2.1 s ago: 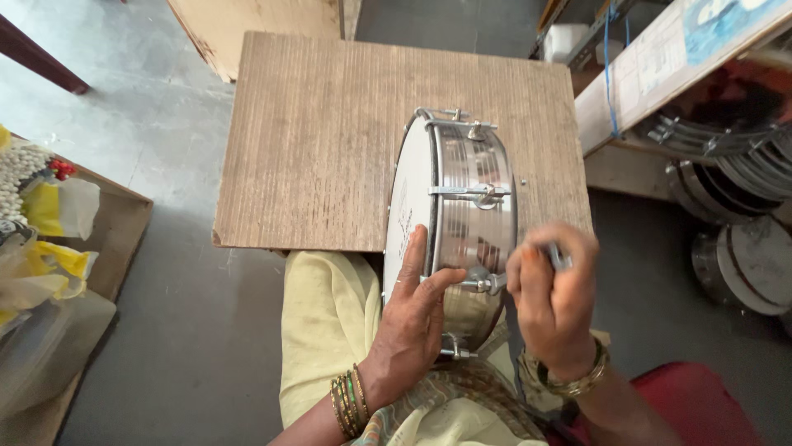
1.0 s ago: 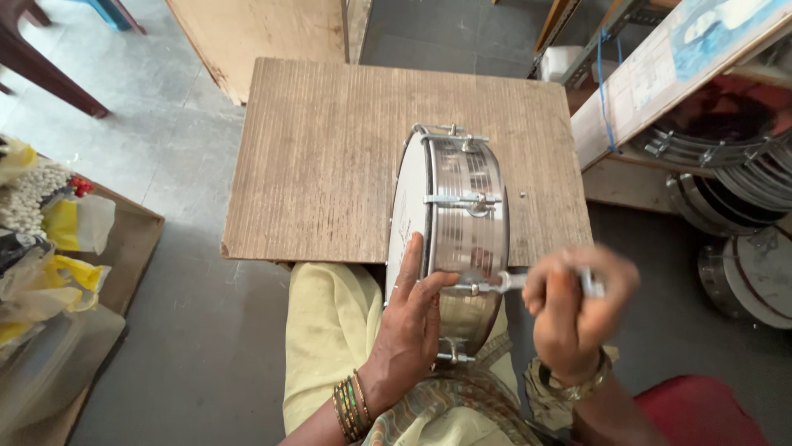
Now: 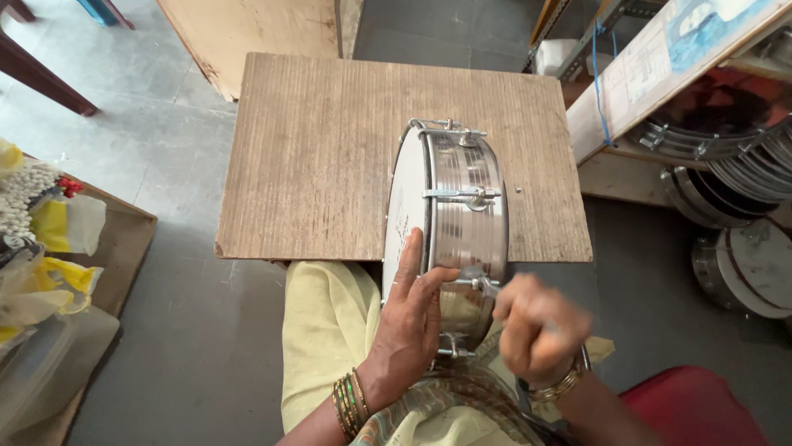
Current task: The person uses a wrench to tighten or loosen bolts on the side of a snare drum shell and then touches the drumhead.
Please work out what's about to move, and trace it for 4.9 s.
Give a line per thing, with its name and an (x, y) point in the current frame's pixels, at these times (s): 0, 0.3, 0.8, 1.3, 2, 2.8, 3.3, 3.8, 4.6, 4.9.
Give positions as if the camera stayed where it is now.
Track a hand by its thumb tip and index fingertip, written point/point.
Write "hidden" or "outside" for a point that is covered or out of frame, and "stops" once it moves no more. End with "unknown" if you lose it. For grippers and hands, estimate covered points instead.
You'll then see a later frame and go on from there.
chrome snare drum: (447, 235) (446, 238) (465, 266) (445, 258) (421, 255) (426, 251) (422, 253) (426, 256) (428, 260) (431, 261)
steel open-end wrench: (520, 306) (514, 250) (525, 244) (539, 267) (520, 231) (456, 245) (429, 254) (432, 253) (530, 200) (504, 211)
left hand: (432, 293)/(448, 271) (433, 296)/(453, 274) (466, 247)/(459, 204) (423, 216)/(436, 192) (396, 230)/(350, 202) (417, 247)/(388, 211) (416, 250)/(386, 199) (418, 249)/(388, 199) (414, 253)/(398, 194) (416, 250)/(406, 195)
right hand: (516, 288)/(523, 279) (518, 216)/(514, 206) (521, 217)/(515, 209) (552, 233)/(553, 221) (537, 209)/(546, 200) (448, 258)/(455, 260) (425, 297)/(413, 289) (431, 279)/(426, 280) (549, 188)/(563, 170) (515, 192)/(540, 159)

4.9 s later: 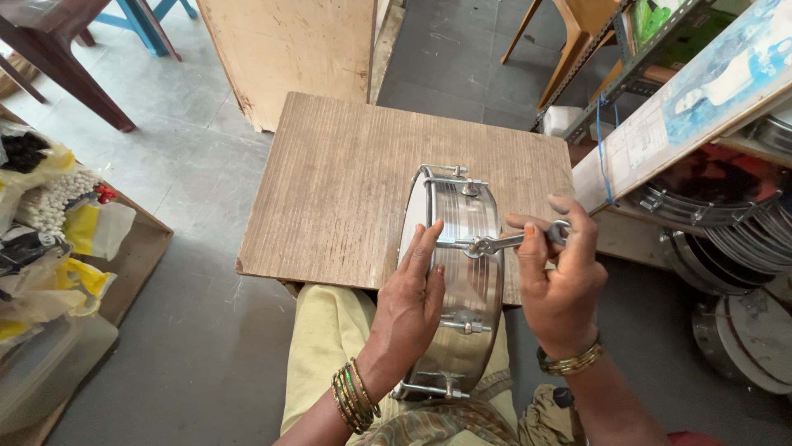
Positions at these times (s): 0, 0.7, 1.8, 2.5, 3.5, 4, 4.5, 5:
steel open-end wrench: (522, 239) (505, 216) (546, 239) (520, 191) (512, 216) (516, 241) (534, 194) (500, 201)
left hand: (438, 270)/(434, 219) (433, 264)/(400, 212) (434, 268)/(417, 217) (436, 269)/(416, 220) (438, 269)/(421, 219) (440, 268)/(422, 220) (441, 269)/(424, 219) (449, 271)/(433, 219)
right hand: (533, 223)/(556, 196) (502, 187)/(513, 173) (548, 238)/(565, 224) (525, 161)/(529, 145) (516, 195)/(522, 177) (517, 224)/(526, 214) (536, 172)/(539, 154) (494, 162)/(487, 156)

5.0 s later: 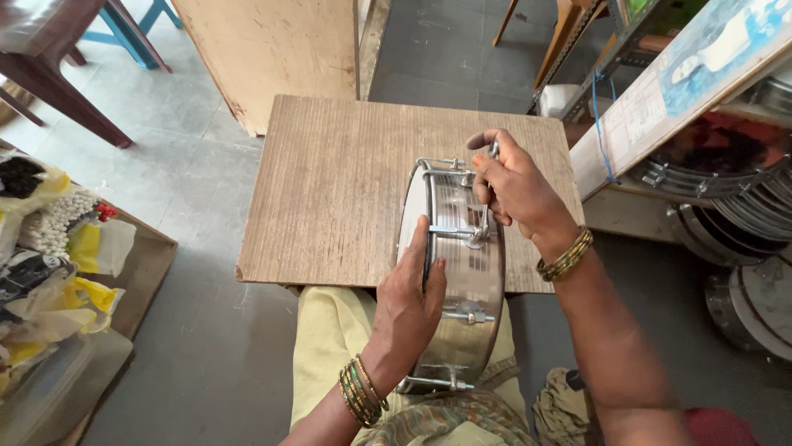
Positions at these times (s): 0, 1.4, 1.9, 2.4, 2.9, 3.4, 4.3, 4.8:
steel open-end wrench: (488, 192) (496, 196) (506, 224) (510, 195) (535, 188) (505, 207) (509, 200) (514, 196)
left hand: (439, 266)/(420, 215) (438, 266)/(421, 215) (441, 265)/(421, 212) (444, 265)/(427, 212) (439, 264)/(419, 212) (441, 264)/(419, 214) (455, 266)/(436, 214) (445, 263)/(425, 213)
right hand: (479, 153)/(472, 148) (493, 155)/(488, 145) (508, 197)/(515, 177) (513, 157)/(510, 139) (543, 164)/(547, 145) (507, 186)/(517, 173) (510, 158)/(501, 152) (528, 156)/(525, 145)

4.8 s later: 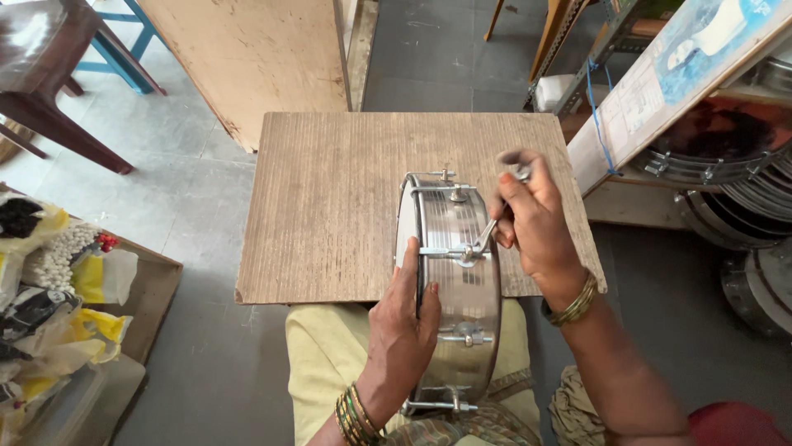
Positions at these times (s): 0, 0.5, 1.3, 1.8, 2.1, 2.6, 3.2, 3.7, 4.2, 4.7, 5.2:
chrome snare drum: (449, 290) (441, 280) (450, 281) (452, 288) (445, 282) (455, 295) (442, 319) (406, 313) (368, 304) (403, 279) (437, 268)
steel open-end wrench: (499, 213) (493, 235) (496, 227) (533, 206) (490, 238) (491, 213) (488, 206) (510, 256) (461, 334) (491, 311) (535, 278)
left hand: (432, 287)/(408, 238) (429, 288)/(406, 237) (434, 286)/(410, 236) (436, 287)/(413, 235) (432, 290)/(407, 237) (440, 288)/(420, 234) (437, 202)/(431, 192) (352, 211)/(349, 196) (268, 249)/(269, 233) (322, 243)/(320, 219) (390, 265)/(395, 251)
right hand: (509, 172)/(506, 160) (495, 219)/(496, 200) (500, 204)/(500, 187) (533, 179)/(532, 166) (488, 220)/(492, 203) (485, 178)/(481, 161) (476, 180)/(467, 160) (504, 225)/(500, 218) (447, 289)/(449, 315) (454, 269)/(451, 288) (481, 231)/(474, 240)

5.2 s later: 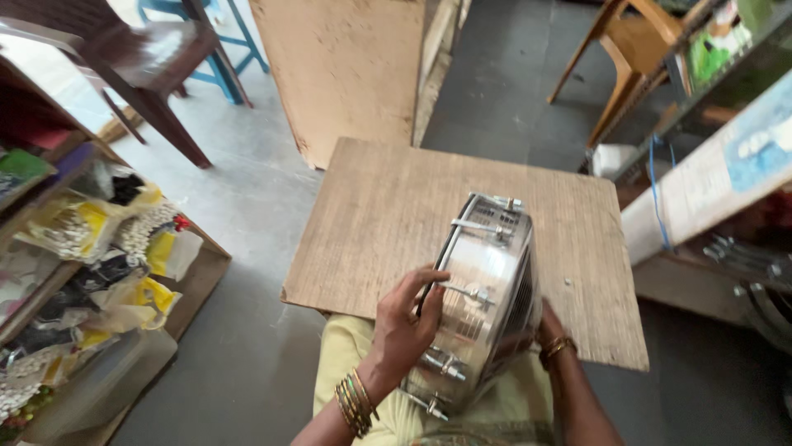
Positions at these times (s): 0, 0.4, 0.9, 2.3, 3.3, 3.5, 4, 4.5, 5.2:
chrome snare drum: (476, 304) (505, 309) (504, 314) (495, 303) (491, 308) (492, 311) (502, 315) stops
steel open-end wrench: (575, 333) (639, 301) (580, 345) (562, 337) (568, 341) (563, 354) (568, 319) (562, 354) (589, 295)
left hand: (438, 288)/(444, 276) (479, 298)/(473, 276) (491, 324)/(477, 304) (509, 249)/(519, 221) (482, 228)/(484, 196) (518, 320)/(499, 239) (519, 352)/(524, 337) (516, 324)/(508, 315) (508, 315)/(504, 302)
right hand: (522, 280)/(513, 287) (666, 282)/(664, 264) (582, 341)/(604, 332) (565, 334)/(580, 323) (576, 337)/(589, 326) (571, 357)/(586, 350) (576, 286)/(572, 278) (569, 351)/(581, 348) (600, 275)/(602, 260)

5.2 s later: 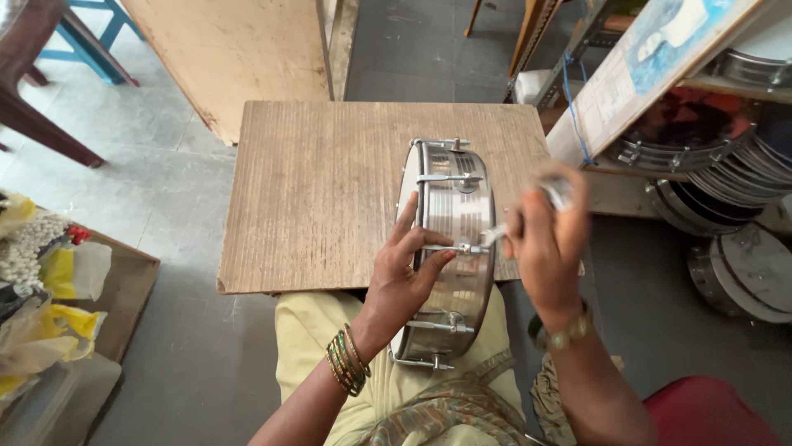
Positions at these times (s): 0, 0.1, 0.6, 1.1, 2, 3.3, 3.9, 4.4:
steel open-end wrench: (525, 217) (520, 250) (493, 207) (512, 235) (504, 214) (508, 230) (518, 250) (560, 246)
left hand: (452, 253)/(446, 241) (452, 255)/(445, 244) (456, 255)/(452, 243) (457, 258)/(452, 246) (458, 256)/(455, 243) (454, 244)/(451, 234) (466, 254)/(463, 241) (461, 259)/(458, 247)
right hand: (533, 194)/(533, 179) (531, 235)/(539, 221) (495, 172)/(488, 165) (515, 218)/(521, 202) (501, 177)/(497, 168) (508, 216)/(514, 205) (526, 229)/(533, 216) (575, 229)/(581, 214)

